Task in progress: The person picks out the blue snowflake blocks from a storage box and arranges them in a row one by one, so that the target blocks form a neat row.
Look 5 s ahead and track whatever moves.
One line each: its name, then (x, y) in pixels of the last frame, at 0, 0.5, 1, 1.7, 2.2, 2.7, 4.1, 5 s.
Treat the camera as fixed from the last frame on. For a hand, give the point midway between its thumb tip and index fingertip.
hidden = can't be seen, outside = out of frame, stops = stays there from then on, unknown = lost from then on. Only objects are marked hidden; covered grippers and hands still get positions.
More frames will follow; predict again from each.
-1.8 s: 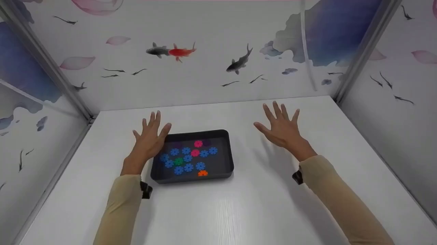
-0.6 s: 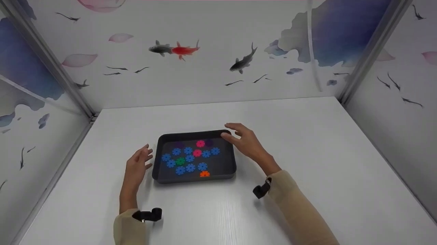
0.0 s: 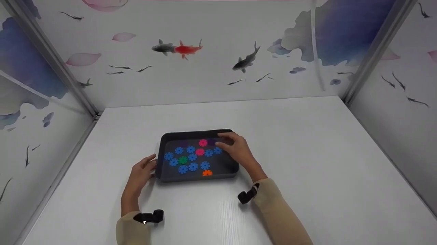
right hand: (221, 139) (218, 146) (218, 149) (220, 151) (220, 152) (220, 155) (219, 155) (224, 148)

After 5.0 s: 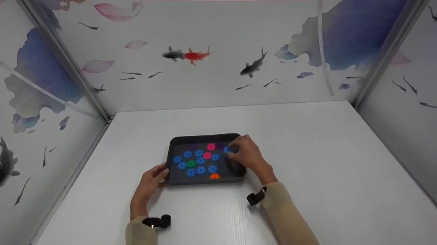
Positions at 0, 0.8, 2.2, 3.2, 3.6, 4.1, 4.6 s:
blue snowflake block: (227, 150) (250, 145) hidden (255, 150) stops
right hand: (231, 152) (254, 146) (254, 146) (228, 150) (221, 154) (218, 156) (217, 156)

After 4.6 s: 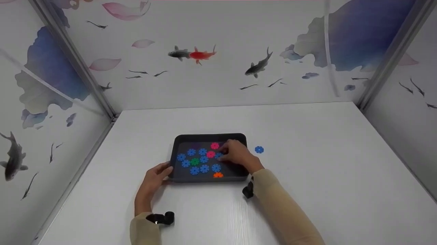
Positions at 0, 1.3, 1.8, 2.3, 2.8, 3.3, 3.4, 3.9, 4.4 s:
blue snowflake block: (218, 156) (219, 156) (219, 154) (219, 147) (241, 141) (261, 138) (264, 138) (269, 142) (269, 147)
right hand: (221, 155) (222, 157) (222, 155) (223, 149) (245, 143) (265, 140) (267, 140) (273, 144) (272, 148)

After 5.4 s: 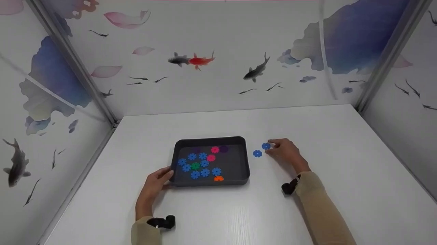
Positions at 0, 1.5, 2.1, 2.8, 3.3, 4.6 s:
right hand: (270, 147) (272, 151) (273, 153) (273, 148) (258, 143) (220, 162)

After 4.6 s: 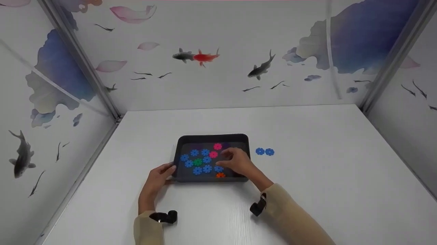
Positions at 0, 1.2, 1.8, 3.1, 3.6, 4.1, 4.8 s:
blue snowflake block: (218, 168) (219, 166) (219, 167) (225, 157) (239, 148) (257, 144) (276, 148)
right hand: (222, 159) (221, 166) (221, 167) (227, 158) (241, 149) (260, 145) (277, 148)

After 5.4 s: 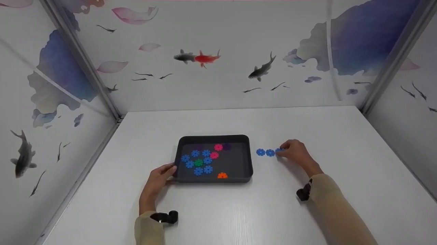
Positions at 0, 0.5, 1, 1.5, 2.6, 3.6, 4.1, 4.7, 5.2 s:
right hand: (281, 151) (281, 153) (276, 147) (257, 142) (217, 165) (211, 169) stops

